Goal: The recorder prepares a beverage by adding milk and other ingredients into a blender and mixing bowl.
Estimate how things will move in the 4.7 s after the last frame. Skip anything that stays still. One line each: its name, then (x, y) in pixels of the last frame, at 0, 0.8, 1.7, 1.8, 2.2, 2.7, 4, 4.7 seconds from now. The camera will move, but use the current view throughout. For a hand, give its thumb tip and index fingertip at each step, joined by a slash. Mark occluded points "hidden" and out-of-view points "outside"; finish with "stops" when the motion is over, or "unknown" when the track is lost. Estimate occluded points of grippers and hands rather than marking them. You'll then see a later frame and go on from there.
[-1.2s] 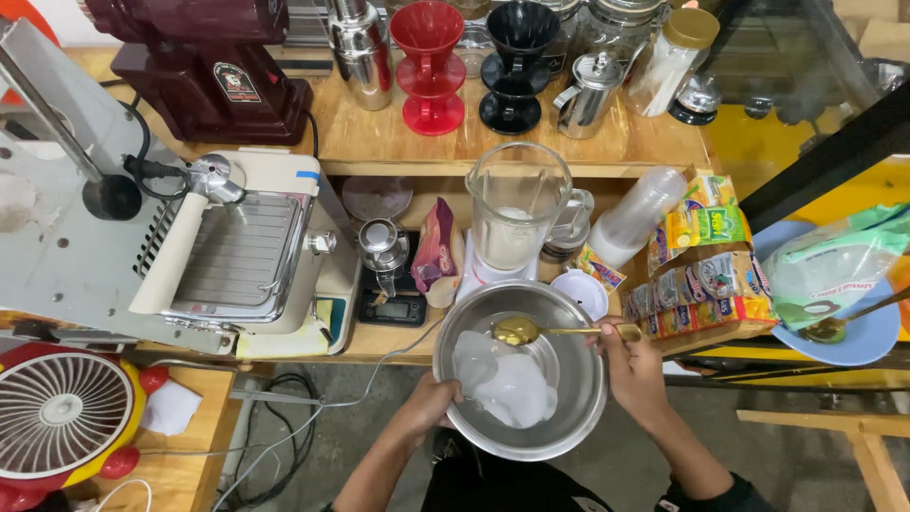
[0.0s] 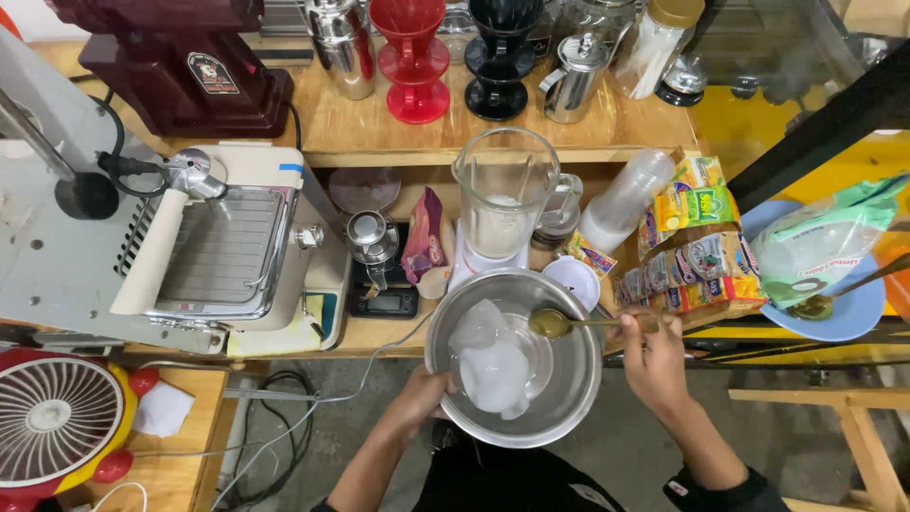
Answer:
steel mixing bowl with ice: (513, 358) (515, 357) (530, 363) (531, 360) (533, 363) (546, 376) outside outside
gold spoon: (589, 323) (611, 332) (599, 395) (571, 401) (559, 407) (582, 396) outside outside
left hand: (451, 384)/(461, 378) (455, 382)/(463, 380) (466, 383)/(474, 367) (466, 381)/(472, 367) (467, 380)/(477, 374) (477, 379)/(486, 378) (828, 480)/(814, 469) outside
right hand: (626, 317)/(621, 314) (664, 334)/(657, 332) (659, 398)/(646, 390) (624, 443)/(623, 426) (587, 426)/(586, 417) (626, 386)/(646, 371) outside outside

